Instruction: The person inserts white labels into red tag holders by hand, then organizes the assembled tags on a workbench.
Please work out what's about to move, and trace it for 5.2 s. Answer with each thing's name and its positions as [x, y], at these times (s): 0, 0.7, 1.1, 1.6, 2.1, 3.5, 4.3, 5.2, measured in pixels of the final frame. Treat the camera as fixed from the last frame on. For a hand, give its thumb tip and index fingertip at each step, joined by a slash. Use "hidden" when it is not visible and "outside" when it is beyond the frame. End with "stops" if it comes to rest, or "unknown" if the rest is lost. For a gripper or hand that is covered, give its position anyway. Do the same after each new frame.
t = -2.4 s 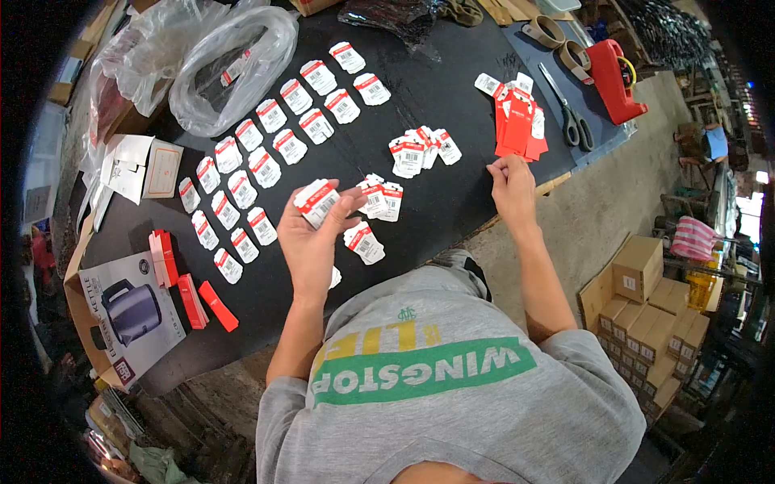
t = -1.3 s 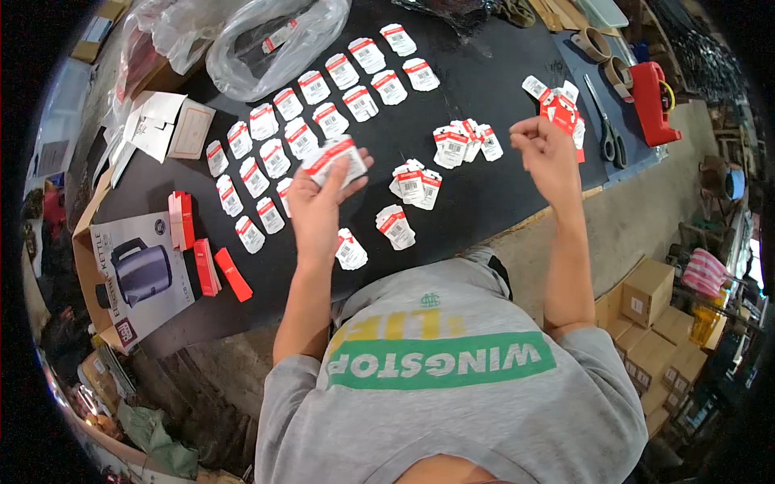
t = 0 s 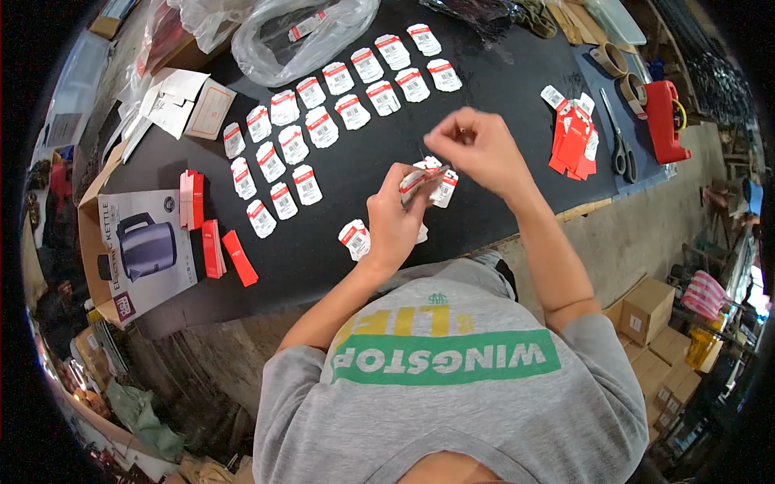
stack of white barcode labels: [418, 185] [404, 214] [402, 200] [387, 182] [398, 178] [426, 166] [430, 201] [420, 181]
left hand: [428, 187]/[423, 176] [428, 212]/[419, 207] [429, 200]/[420, 194] [415, 180]/[403, 174] [399, 172]/[409, 159] [444, 167]/[437, 162] [450, 200]/[439, 191] [426, 173]/[436, 165]
right hand: [431, 142]/[435, 145] [488, 59]/[489, 52] [503, 41]/[504, 35] [563, 123]/[564, 117] [544, 123]/[550, 115] [470, 165]/[469, 136] [430, 108]/[436, 111] [513, 118]/[523, 121]

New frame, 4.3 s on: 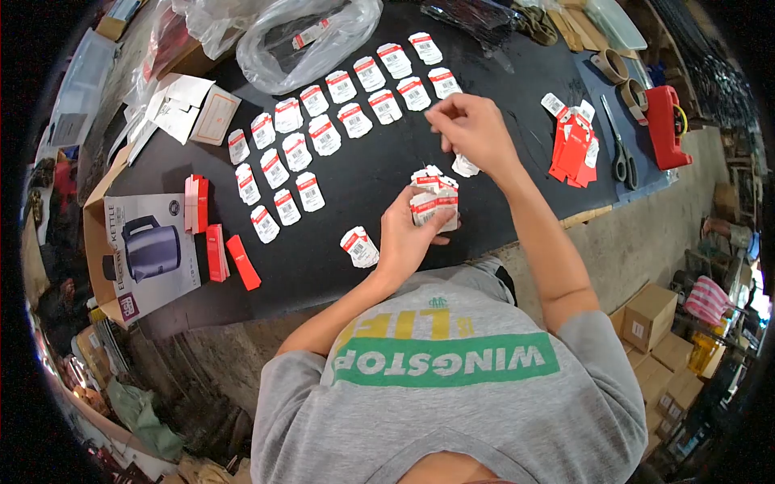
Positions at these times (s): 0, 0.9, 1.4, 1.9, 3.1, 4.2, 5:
stack of white barcode labels: [430, 209] [420, 189] [423, 182] [435, 185] [425, 213] [428, 179] [432, 187]
left hand: [449, 208]/[439, 199] [425, 182]/[436, 174] [433, 181]/[434, 174] [449, 188]/[447, 181] [447, 215]/[443, 206] [443, 181]/[437, 176] [443, 198]/[450, 189]
right hand: [430, 117]/[436, 120] [514, 127]/[524, 129] [530, 126]/[533, 131] [465, 187]/[469, 188] [424, 125]/[425, 126] [493, 155]/[488, 148] [466, 187]/[460, 186]

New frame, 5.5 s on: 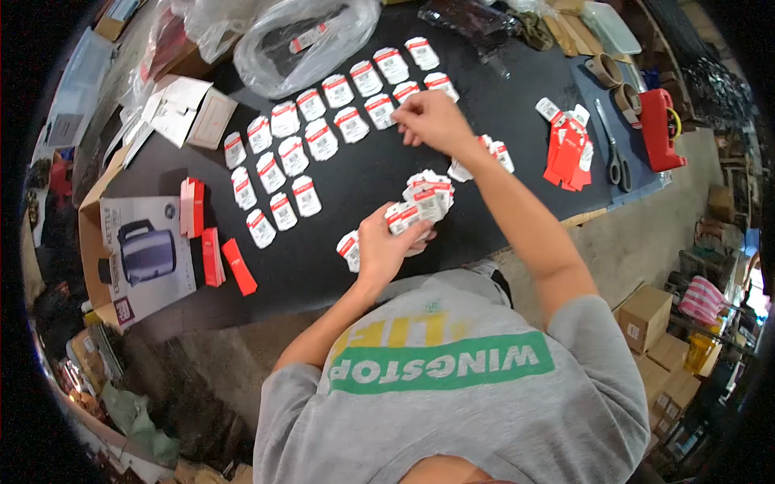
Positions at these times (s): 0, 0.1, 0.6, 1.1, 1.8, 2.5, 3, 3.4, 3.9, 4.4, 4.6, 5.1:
stack of white barcode labels: [404, 218] [400, 219] [404, 211] [403, 200] [408, 178] [433, 187] [423, 221] [392, 220] [404, 195] [414, 180] [417, 184] [438, 180]
left hand: [428, 223]/[418, 215] [425, 224]/[416, 218] [429, 212]/[422, 204] [427, 202]/[421, 194] [418, 181]/[417, 172] [434, 194]/[433, 186] [438, 225]/[429, 215] [415, 219]/[400, 202] [417, 192]/[414, 184] [420, 180]/[426, 178] [424, 185]/[426, 180] [438, 183]/[432, 166]
right hand: [392, 116]/[398, 125] [390, 110]/[395, 115] [500, 63]/[505, 53] [550, 139]/[552, 135] [501, 122]/[505, 123] [457, 184]/[452, 172] [421, 125]/[425, 132] [461, 76]/[466, 76] [539, 84]/[540, 83] [538, 144]/[556, 133] [522, 111]/[533, 108] [472, 166]/[474, 159]

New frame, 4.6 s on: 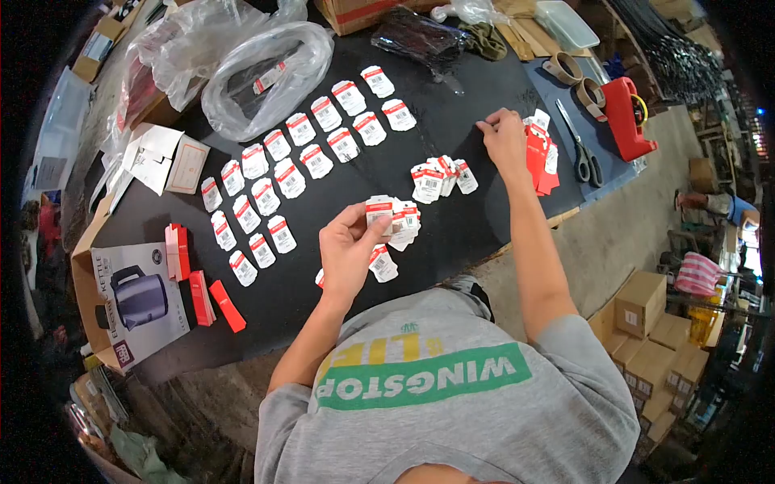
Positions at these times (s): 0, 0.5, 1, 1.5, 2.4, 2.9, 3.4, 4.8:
stack of white barcode labels: [379, 214] [399, 207] hidden hidden hidden hidden hidden hidden
stack of red tags: [226, 306] [226, 306] [226, 306] [226, 306] [228, 302] [205, 312] [303, 244] [398, 216]
white barcode label with string: hidden hidden hidden [399, 235] [411, 227] [435, 256] [453, 255] [464, 238]
left hand: [385, 215]/[387, 209] [399, 210]/[393, 194] [398, 226]/[405, 212] [249, 281]/[229, 286] [233, 301]/[219, 307] [206, 304]/[200, 285] [294, 233]/[316, 222] [420, 210]/[423, 201]
right hand: [480, 125]/[492, 120] [430, 190]/[431, 182] [424, 206]/[416, 192] [427, 191]/[426, 193] [470, 176]/[467, 174] [467, 196]/[457, 187] [475, 220]/[462, 211] [444, 198]/[442, 197]

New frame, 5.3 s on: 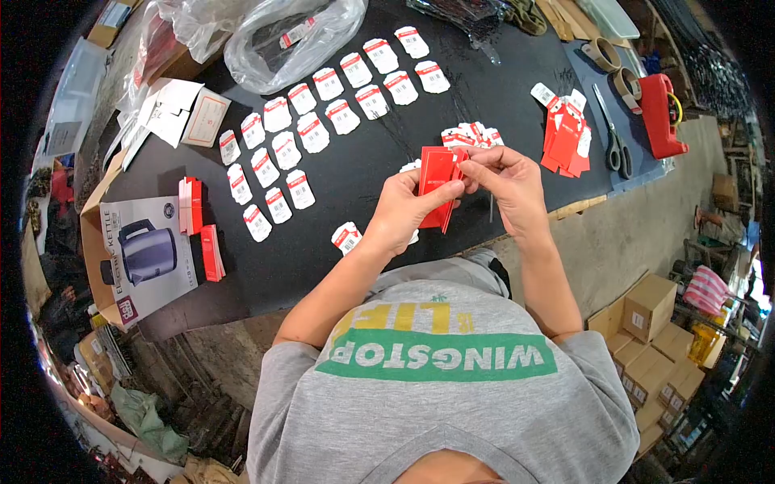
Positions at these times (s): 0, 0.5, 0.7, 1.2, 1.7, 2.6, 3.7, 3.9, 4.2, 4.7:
stack of red tags: [437, 186] [446, 192] [462, 189] [484, 141] [513, 144] [521, 144] [484, 234] [442, 229] [337, 198] [350, 167]
white barcode label with string: [492, 208] [499, 203] [500, 201] [538, 188] [531, 196] [547, 147] [536, 140] stops
white barcode label with string: hidden hidden hidden hidden hidden hidden hidden hidden [395, 228] [460, 212]
single red tag: hidden hidden hidden [503, 141] [519, 143] [537, 138] [531, 155] stops
single red tag: hidden hidden hidden hidden hidden hidden [505, 253] [475, 237] [369, 183] [387, 163]
left hand: [455, 186]/[455, 176] [452, 175]/[465, 168] [472, 178]/[479, 169] [503, 137]/[497, 120] [512, 152]/[523, 139] [523, 153]/[525, 138] [504, 256]/[506, 241] [478, 237]/[479, 222] [361, 181]/[364, 171] [384, 158]/[378, 147]
right hand: [468, 167]/[466, 161] [479, 159]/[479, 156] [480, 154]/[484, 152] [541, 137]/[538, 134] [541, 142]/[534, 132] [543, 87]/[543, 96] [459, 107]/[461, 103] [410, 146]/[425, 143] [413, 148]/[422, 148] [442, 177]/[445, 179]

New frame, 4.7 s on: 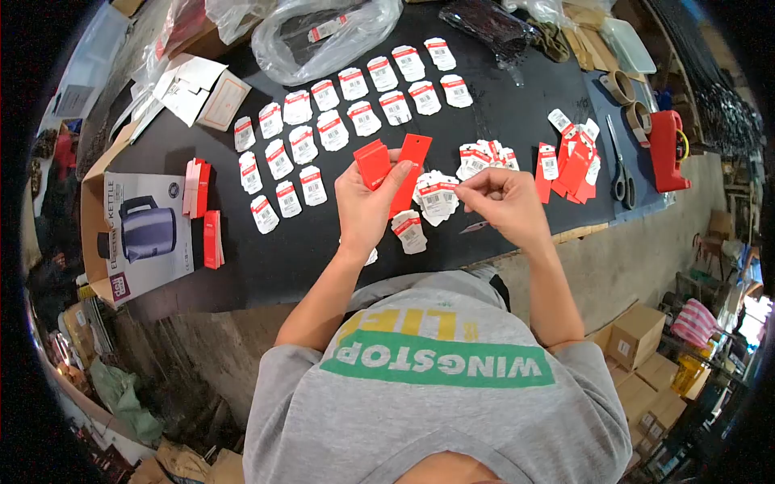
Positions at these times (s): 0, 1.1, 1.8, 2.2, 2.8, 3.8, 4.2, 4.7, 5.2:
stack of red tags: [377, 169] hidden [520, 183] [524, 191] [435, 252] [373, 174] [460, 170] [516, 203] [515, 190]
white barcode label with string: [475, 226] hidden [561, 184] [565, 183] [556, 166] stops
white barcode label with string: hidden hidden hidden hidden hidden [455, 191] [500, 214] [507, 224] [561, 182]
single red tag: [409, 171] [525, 201] [530, 210] [541, 207] hidden hidden hidden hidden hidden
single red tag: hidden hidden hidden hidden hidden hidden [483, 160] [530, 202] [535, 206]
left hand: [408, 165]/[401, 154] [511, 189]/[528, 178] [537, 196]/[531, 185] [544, 200]/[539, 192] [440, 239]/[457, 235] [380, 167]/[384, 156] [467, 177]/[470, 164] [507, 198]/[533, 182] [532, 203]/[525, 196]
right hand: [461, 191]/[463, 192] [554, 187]/[540, 179] [563, 146]/[560, 151] [566, 138]/[564, 144] [458, 146]/[460, 132] [479, 164]/[472, 161] [492, 171]/[493, 169] [557, 189]/[544, 191] [574, 110]/[569, 119]

